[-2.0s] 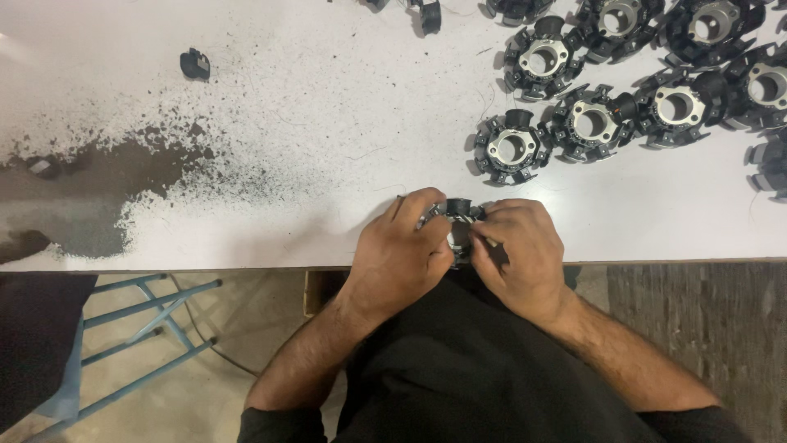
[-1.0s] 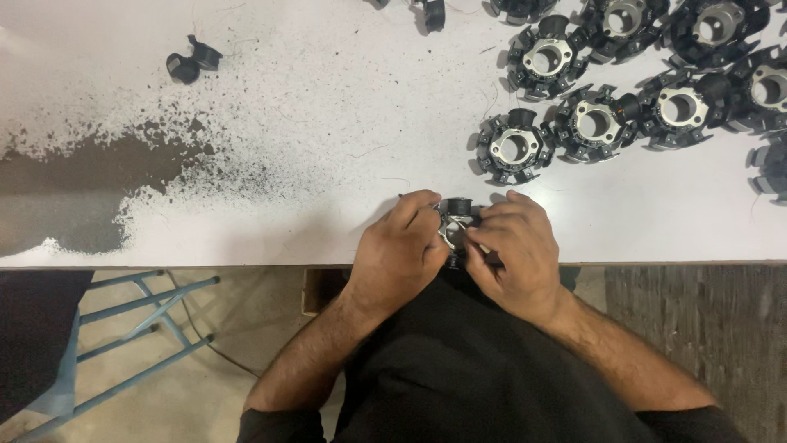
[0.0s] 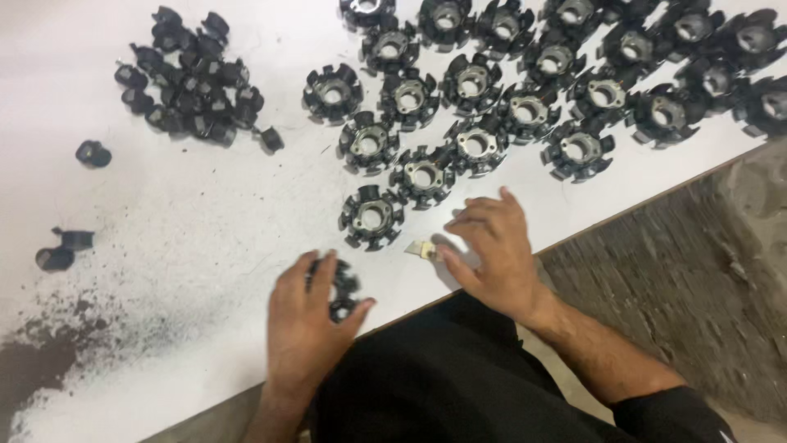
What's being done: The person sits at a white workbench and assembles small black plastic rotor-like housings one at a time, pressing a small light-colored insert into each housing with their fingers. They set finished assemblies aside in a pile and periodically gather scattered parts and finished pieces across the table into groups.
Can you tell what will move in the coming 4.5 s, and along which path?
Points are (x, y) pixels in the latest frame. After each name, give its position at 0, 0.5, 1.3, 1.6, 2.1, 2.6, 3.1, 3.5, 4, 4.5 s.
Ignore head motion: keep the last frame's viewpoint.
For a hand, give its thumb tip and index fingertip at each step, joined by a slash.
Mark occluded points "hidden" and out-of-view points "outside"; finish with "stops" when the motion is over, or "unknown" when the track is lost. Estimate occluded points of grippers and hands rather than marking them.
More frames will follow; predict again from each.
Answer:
small blade with taped handle: (422, 250) (446, 244) (446, 244) (446, 244) (446, 244) (446, 244) (446, 244) hidden hidden hidden
black stator with metal hub: (334, 289) (313, 186) (475, 98) outside hidden hidden hidden hidden hidden hidden
black stator with metal hub: (371, 217) (385, 211) (540, 116) (650, 35) hidden hidden hidden hidden hidden hidden
black stator with metal hub: (423, 176) (423, 176) (595, 103) (707, 70) (781, 26) (781, 26) hidden hidden hidden hidden
black stator with metal hub: (476, 144) (476, 144) (632, 36) outside hidden hidden hidden hidden hidden hidden
black stator with metal hub: (368, 143) (368, 143) (561, 50) outside hidden hidden hidden hidden hidden hidden
black stator with metal hub: (578, 150) (578, 150) (578, 150) (578, 150) (632, 120) (659, 23) (659, 23) hidden hidden hidden
black stator with metal hub: (664, 116) (664, 116) (700, 99) outside hidden hidden hidden hidden hidden hidden
black stator with metal hub: (765, 106) (765, 106) (774, 79) outside hidden hidden hidden hidden hidden hidden
black stator with metal hub: (333, 94) (333, 94) (333, 94) (333, 94) (333, 94) (339, 89) (377, 79) (474, 62) (595, 21) outside
black stator with metal hub: hidden hidden outside outside outside outside (368, 12) outside outside outside
black stator with metal hub: hidden hidden (401, 21) (401, 21) (401, 21) (401, 21) (422, 37) (530, 26) outside outside
black stator with metal hub: hidden hidden outside outside outside outside (484, 5) (597, 21) (628, 49) (628, 49)
left hand: (376, 308)/(332, 250) (394, 267)/(354, 166) (530, 193)/(520, 90) (654, 94)/outside (651, 204)/(699, 148) (392, 121)/(350, 27) (438, 75)/outside (539, 63)/outside (683, 4)/outside outside
right hand: (442, 250)/(448, 230) (605, 187)/(729, 119) (644, 140)/(758, 92) (724, 37)/outside (746, 55)/outside (536, 68)/outside (422, 23)/outside (519, 13)/outside outside outside

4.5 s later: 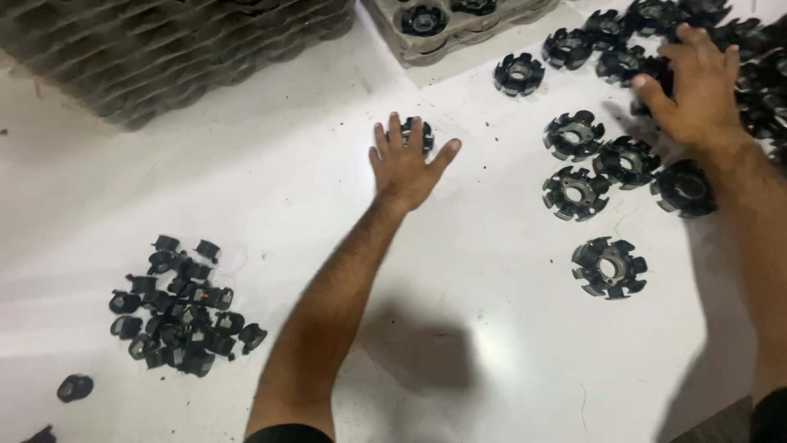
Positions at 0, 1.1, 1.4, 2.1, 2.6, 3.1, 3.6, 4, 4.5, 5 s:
small blade with taped handle: hidden outside (501, 291) outside outside outside outside outside outside outside
small black coil bobbin: hidden hidden hidden hidden hidden outside (323, 438) outside outside outside
left hand: (470, 138)/(421, 104) (455, 325)/(439, 266) outside/(338, 421) (140, 393)/(57, 364) (297, 419)/(299, 381) outside outside/(308, 420) outside outside outside
right hand: (610, 57)/(643, 12) (509, 423)/(497, 401) (507, 264)/(520, 261) outside outside/(422, 439) outside/(444, 440) (446, 434)/(441, 417) outside outside outside

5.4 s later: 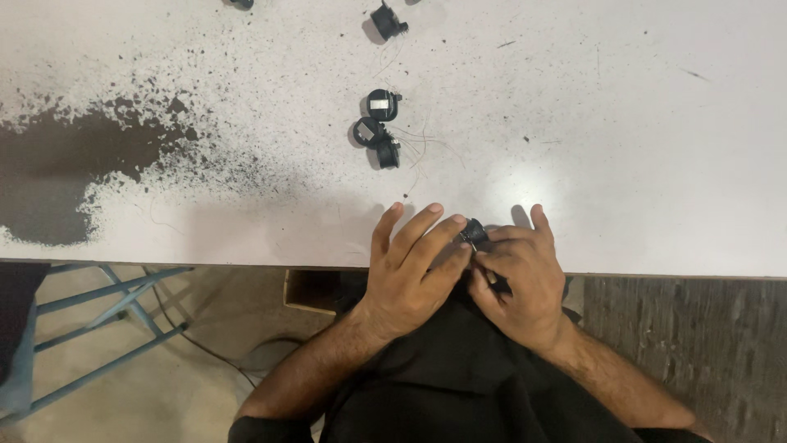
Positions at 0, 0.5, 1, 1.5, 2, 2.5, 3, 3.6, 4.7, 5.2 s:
small blade with taped handle: (480, 257) (476, 262) (477, 254) (500, 210) (482, 213) (488, 210) (484, 249) (531, 207) (488, 207) (482, 254)
small black coil bobbin: (473, 233) (469, 231) (471, 232) (468, 231) (462, 233) (464, 233) (474, 236) (525, 185) (563, 184) (563, 184)
small black coil bobbin: (387, 154) (387, 154) (387, 154) (387, 154) (387, 154) (387, 154) (387, 154) (387, 154) (459, 227) (459, 229)
left hand: (465, 253)/(462, 250) (456, 245)/(452, 243) (456, 247)/(458, 238) (447, 243)/(448, 216) (449, 247)/(447, 241) (440, 242)/(430, 244) (456, 248)/(449, 244) (412, 166)/(368, 146) (428, 261)/(412, 251) (447, 238)/(439, 236)
right hand: (474, 265)/(484, 260) (473, 270)/(482, 273) (476, 262)/(483, 268) (482, 252)/(489, 225) (460, 253)/(475, 224) (470, 255)/(479, 230) (479, 260)/(489, 257) (533, 224)/(531, 216) (464, 244)/(480, 223) (473, 254)/(483, 246)

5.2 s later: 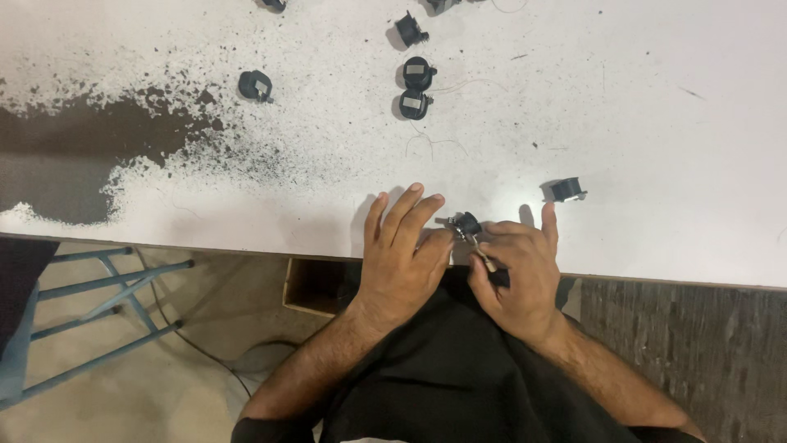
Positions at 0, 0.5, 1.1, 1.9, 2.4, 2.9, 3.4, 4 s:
small blade with taped handle: (484, 257) (471, 251) (466, 251) (488, 243) (469, 210) (471, 215) (485, 249) (490, 236)
small black coil bobbin: (466, 225) (465, 225) (462, 227) (457, 223) (456, 234) (461, 241) (467, 240) (484, 225)
left hand: (451, 240)/(443, 238) (446, 239)/(448, 241) (443, 240)/(441, 243) (450, 244)/(438, 229) (435, 243)/(435, 240) (443, 238)/(438, 234) (446, 246)/(439, 246) (459, 244)/(450, 240)
right hand: (475, 257)/(486, 249) (469, 255)/(475, 249) (467, 258)/(474, 253) (487, 256)/(481, 251) (450, 254)/(463, 223) (456, 260)/(465, 231) (475, 265)/(483, 257) (489, 247)/(494, 245)

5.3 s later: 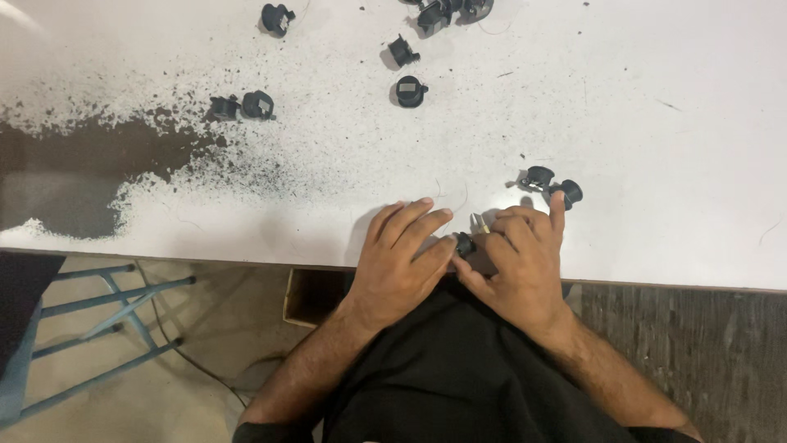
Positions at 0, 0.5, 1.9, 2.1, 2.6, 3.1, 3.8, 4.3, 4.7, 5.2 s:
small blade with taped handle: (481, 224) (473, 270) (470, 265) (470, 270) (466, 267) (461, 264) (460, 268) (484, 226) (470, 225) (472, 223)
left hand: (452, 257)/(454, 244) (447, 259)/(443, 251) (443, 257)/(439, 255) (443, 256)/(437, 255) (438, 258)/(433, 258) (450, 264)/(446, 261) (437, 261)/(440, 255) (431, 255)/(429, 230) (429, 257)/(427, 252) (433, 255)/(427, 246)
right hand: (459, 260)/(475, 238) (469, 274)/(476, 266) (467, 271)/(477, 274) (466, 275)/(475, 277) (462, 273)/(470, 275) (458, 272)/(469, 274) (459, 273)/(467, 277) (471, 262)/(475, 240) (451, 261)/(462, 234) (455, 265)/(467, 234)

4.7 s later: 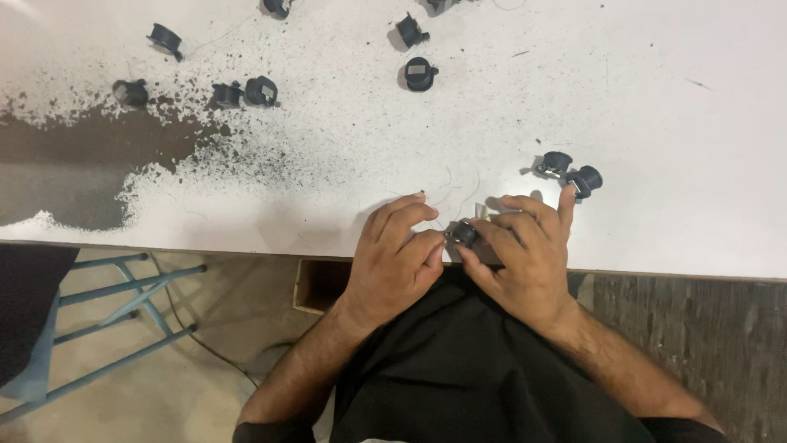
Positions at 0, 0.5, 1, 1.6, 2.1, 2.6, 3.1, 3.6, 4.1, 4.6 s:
small blade with taped handle: (482, 213) (484, 211) (489, 262) (493, 243) (541, 190) (496, 197) (506, 212) (491, 258) stops
small black coil bobbin: (462, 233) (463, 233) (472, 235) (485, 231) (580, 179) stops
small black coil bobbin: (419, 74) (419, 74) (419, 74) (419, 74) (437, 126) (473, 223) stops
left hand: (439, 246)/(438, 241) (444, 244)/(437, 236) (456, 248)/(447, 244) (464, 235)/(456, 230) (433, 143)/(440, 119) (433, 220)/(453, 178) (458, 245)/(456, 235) (464, 250)/(464, 249) (458, 242)/(455, 240) (466, 247)/(458, 245)
right hand: (462, 250)/(473, 223) (466, 255)/(479, 223) (479, 265)/(487, 258) (493, 255)/(500, 250) (548, 213)/(539, 202) (473, 243)/(484, 213) (481, 255)/(495, 232) (486, 260)/(495, 256) (482, 261)/(489, 256) (480, 260)/(487, 252)

